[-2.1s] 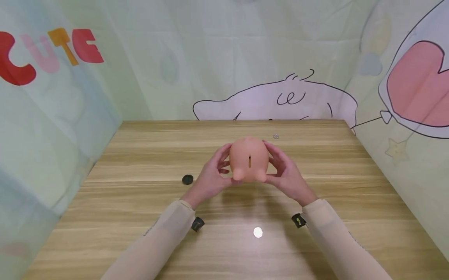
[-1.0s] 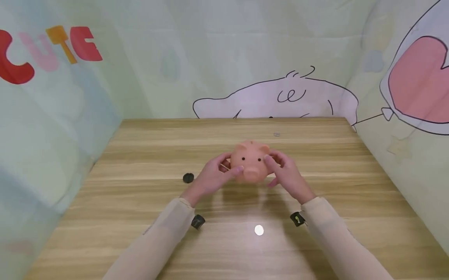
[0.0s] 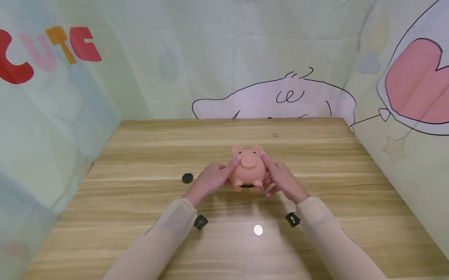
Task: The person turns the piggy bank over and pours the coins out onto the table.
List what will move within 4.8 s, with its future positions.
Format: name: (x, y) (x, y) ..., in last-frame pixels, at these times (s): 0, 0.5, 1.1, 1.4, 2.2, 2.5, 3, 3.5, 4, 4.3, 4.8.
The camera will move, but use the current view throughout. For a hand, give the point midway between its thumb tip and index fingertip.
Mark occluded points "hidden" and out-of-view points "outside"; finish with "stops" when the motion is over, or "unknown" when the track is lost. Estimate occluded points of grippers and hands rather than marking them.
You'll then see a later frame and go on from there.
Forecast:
left hand: (230, 169) (230, 158) (230, 162) (230, 163) (227, 162) (226, 160) (228, 160) (226, 166) (225, 172) (227, 167) (228, 166)

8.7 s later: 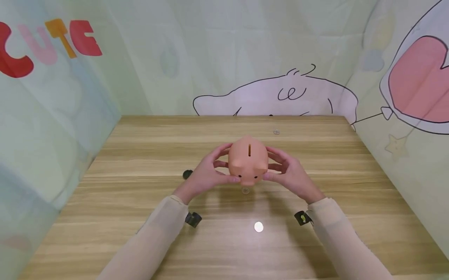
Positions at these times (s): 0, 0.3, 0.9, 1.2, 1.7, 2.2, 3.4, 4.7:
pink piggy bank: (248, 161) (248, 159) (248, 156) (247, 155) (248, 154) (246, 153) (247, 158) (247, 150)
left hand: (229, 160) (229, 159) (228, 157) (228, 156) (227, 155) (226, 151) (228, 157) (228, 150)
right hand: (253, 161) (254, 160) (254, 158) (254, 157) (253, 155) (253, 152) (251, 156) (252, 151)

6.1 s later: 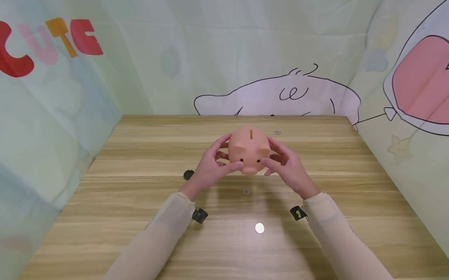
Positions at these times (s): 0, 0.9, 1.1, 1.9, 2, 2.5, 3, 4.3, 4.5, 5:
pink piggy bank: (249, 150) (249, 156) stops
left hand: (230, 147) (230, 155) (230, 157) (231, 155) (231, 156) (231, 156) (230, 154) stops
right hand: (254, 148) (253, 153) (253, 157) (250, 157) (250, 158) (252, 157) (252, 155) (254, 153) stops

